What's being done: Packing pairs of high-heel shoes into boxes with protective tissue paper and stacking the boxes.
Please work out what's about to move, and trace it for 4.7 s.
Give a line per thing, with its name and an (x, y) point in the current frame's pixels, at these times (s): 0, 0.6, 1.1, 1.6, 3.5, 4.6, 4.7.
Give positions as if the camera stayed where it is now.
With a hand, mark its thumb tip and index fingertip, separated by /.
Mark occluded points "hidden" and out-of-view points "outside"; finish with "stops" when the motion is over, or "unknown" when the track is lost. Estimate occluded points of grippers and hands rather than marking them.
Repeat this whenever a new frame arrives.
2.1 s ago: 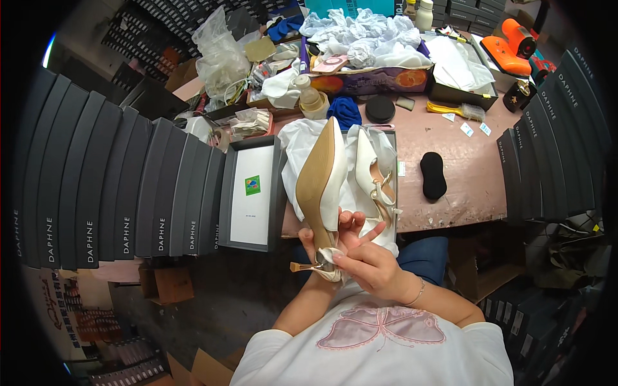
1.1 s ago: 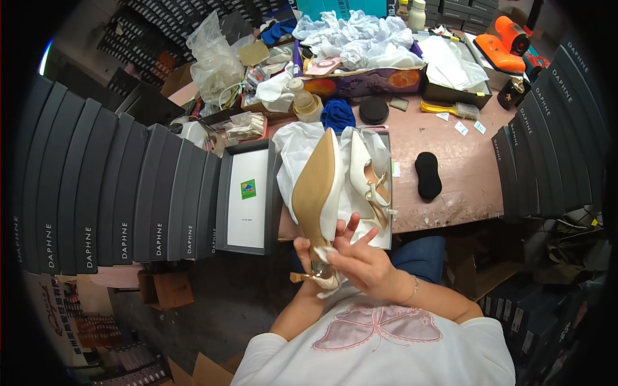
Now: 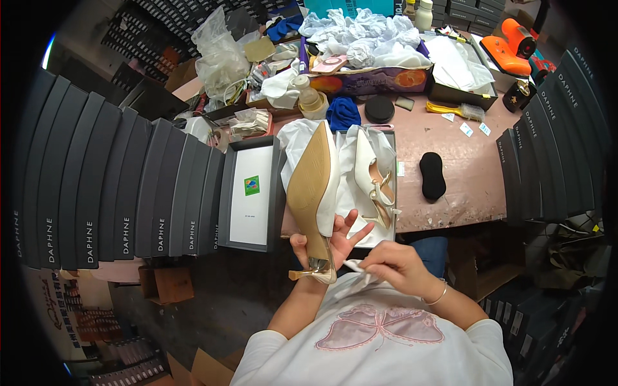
white high-heel shoe: (314, 195) (309, 177) stops
white high-heel shoe: (371, 177) (375, 175) (375, 180) (360, 229) (360, 241) (460, 209) (459, 211)
small white wiping cloth: (356, 269) (369, 267) (404, 229) hidden (446, 133) stops
white tissue shoe bag: (382, 152) (382, 152) (382, 152) (382, 152) (382, 152) (411, 145) (410, 144)
left hand: (302, 239)/(329, 212) (362, 191)/(376, 177) (352, 204)/(338, 181) (349, 244)/(337, 222) (361, 260)/(370, 232) (392, 165)/(394, 151) (392, 165)/(396, 148)
right hand: (369, 271)/(364, 265) (394, 264)/(387, 255) (420, 234)/(417, 226) (393, 229)/(388, 220) (383, 273)/(364, 220) (471, 223)/(448, 219) (470, 228)/(447, 223)

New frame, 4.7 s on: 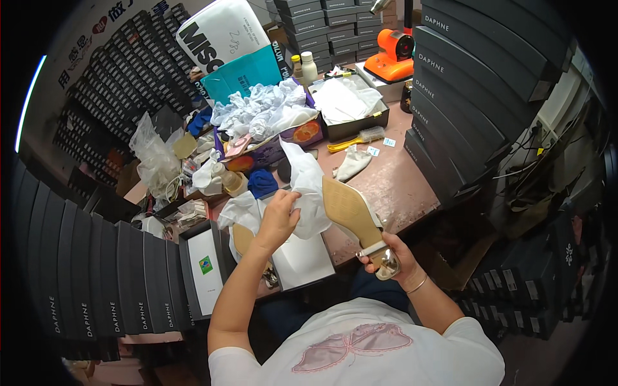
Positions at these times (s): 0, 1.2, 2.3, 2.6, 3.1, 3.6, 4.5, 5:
white high-heel shoe: (357, 223) (328, 241) hidden hidden hidden hidden hidden hidden
white tissue shoe bag: (306, 190) (304, 234) (346, 231) (341, 271) (340, 283) (331, 296) (333, 293) (320, 298)
left hand: (299, 212)/(298, 198) (354, 285)/(363, 263) (284, 275)/(291, 263) (280, 264)/(283, 263) (302, 262)/(299, 258) (294, 265)/(299, 259) (288, 280)/(287, 273) (299, 248)/(302, 244)
right hand: (386, 231)/(362, 237) (318, 212)/(310, 204) (361, 241)/(356, 225) (368, 275)/(356, 253) (366, 285)/(352, 272) (354, 296)/(345, 285) (360, 296)/(350, 284) (346, 303)/(338, 286)

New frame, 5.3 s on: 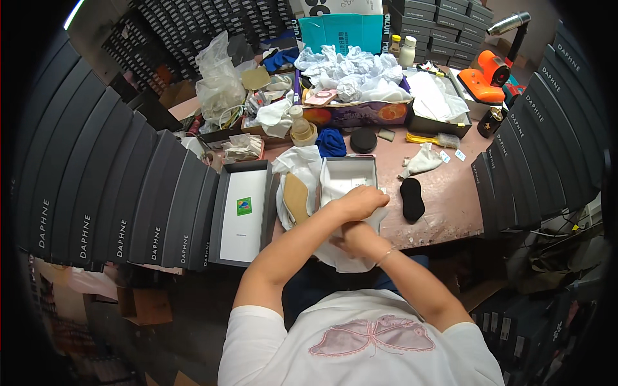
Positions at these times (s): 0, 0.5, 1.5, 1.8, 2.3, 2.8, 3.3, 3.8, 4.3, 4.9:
white high-heel shoe: (295, 198) (295, 198) (295, 198) (302, 208) (339, 201) (397, 222) (375, 230) (349, 260) (365, 228) (369, 222)
white tissue shoe bag: (348, 246) (339, 196) (335, 221) (331, 206) (353, 193) stops
white tissue shoe bag: (299, 164) (299, 164) (299, 164) (299, 164) (299, 164) (298, 189) (312, 208) (308, 215) (321, 193) (351, 208)
left hand: (376, 206)/(379, 205) (378, 213)/(377, 210) (342, 197)/(339, 187) (303, 213)/(294, 208) (326, 219)/(325, 208) (294, 152)/(289, 153) (334, 244)/(335, 240) (307, 232)/(305, 219) (325, 210)/(325, 200) (377, 271)/(392, 262)
right hand: (334, 245)/(339, 226) (341, 239)/(341, 229) (349, 240)/(358, 210) (342, 248)/(343, 221) (350, 238)/(339, 213) (410, 255)/(395, 235) (394, 241)/(372, 236) (364, 280)/(347, 261) (387, 221)/(361, 227) (354, 197)/(348, 185)

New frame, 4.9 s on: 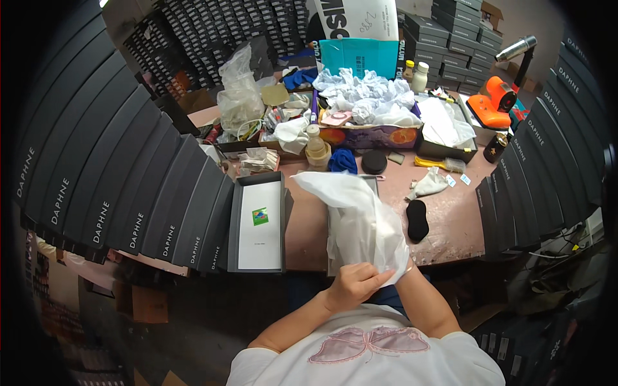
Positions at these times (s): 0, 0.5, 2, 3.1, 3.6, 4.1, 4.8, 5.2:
white tissue shoe bag: (359, 222) (341, 233) (356, 223) (354, 223) hidden hidden hidden hidden
gray shoebox: (357, 222) (357, 222) (357, 222) (352, 224) (362, 230) (359, 224) (570, 125) hidden
gray shoebox lid: (260, 223) (260, 223) (259, 220) (260, 216) (364, 222) (359, 215) hidden hidden
left hand: (380, 283)/(394, 274) (320, 257)/(311, 234) (288, 244)/(277, 243) (284, 240)/(272, 236) (335, 241)/(324, 226) (325, 231)/(338, 226) unknown
right hand: (362, 213)/(357, 202) (323, 266)/(322, 240) (371, 237)/(372, 229) (357, 265)/(361, 255) (383, 229)/(386, 227) (375, 220)/(380, 204) unknown

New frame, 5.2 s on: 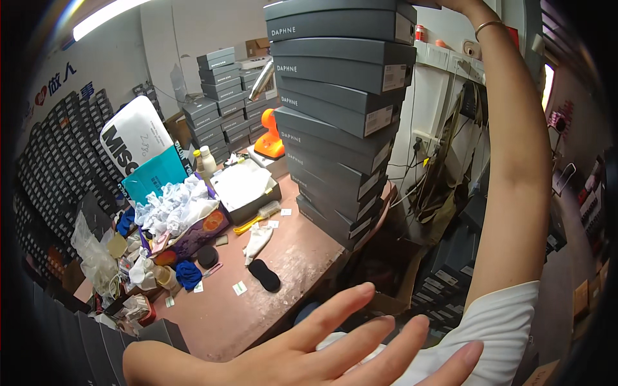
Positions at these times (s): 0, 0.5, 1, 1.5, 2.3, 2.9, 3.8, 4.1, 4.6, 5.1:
gray shoebox: (338, 5) (303, 50) (245, 150) (268, 209) (243, 234) (200, 265) (250, 217) (352, 87) (368, 107) (368, 107)
gray shoebox lid: hidden hidden (193, 137) (225, 205) (215, 230) (168, 252) (203, 202) (314, 53) (344, 80) (344, 80)
stack of three gray shoeboxes: (345, 66) (345, 66) (345, 66) (345, 66) (371, 69) (302, 86) (302, 221) (301, 222) stops
left hand: (401, 355)/(463, 352) (336, 243)/(349, 169) (167, 168)/(198, 151) (216, 217)/(234, 204) (204, 245)/(225, 231) (163, 269)/(180, 251) (178, 226)/(195, 213) (276, 63)/(289, 71) (274, 149)/(257, 140) (282, 241)/(297, 242)
right hand: outside outside (248, 176)/(209, 201) (401, 111)/(405, 99) (426, 117)/(414, 116) (372, 141)/(356, 131) (332, 266)/(337, 252) (342, 265)/(345, 254) (319, 277)/(324, 271) (324, 267)/(323, 265)

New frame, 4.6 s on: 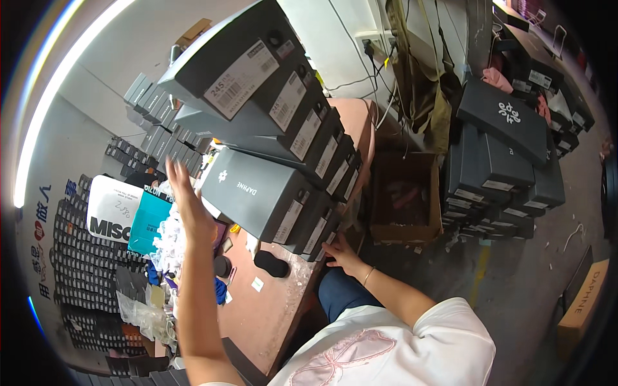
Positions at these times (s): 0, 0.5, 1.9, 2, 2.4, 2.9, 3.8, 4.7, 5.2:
stack of three gray shoeboxes: (270, 205) (271, 205) (274, 169) stops
gray shoebox: (243, 367) (243, 367) (243, 367) (243, 367) (240, 366) (236, 365) (177, 352) stops
gray shoebox lid: (238, 367) (238, 367) (238, 367) (238, 367) (241, 366) (244, 365) (229, 319) (238, 360) (238, 360)
shoe wrapped in white tissue bag: hidden hidden hidden hidden hidden hidden hidden (263, 300) (245, 315)
left hand: (179, 171)/(174, 162) (267, 227)/(286, 219) (203, 378)/(199, 380) outside (251, 365)/(248, 377) (243, 375)/(247, 385) (228, 361)/(223, 351) (258, 309)/(248, 301) (254, 339)/(263, 318)
right hand: (322, 245)/(330, 233) (325, 233)/(325, 228) (282, 320)/(283, 319) (274, 329)/(275, 328) (263, 353)/(263, 352) (263, 344)/(269, 342) (241, 322)/(241, 318) (254, 298)/(251, 290) (246, 297)/(245, 298)

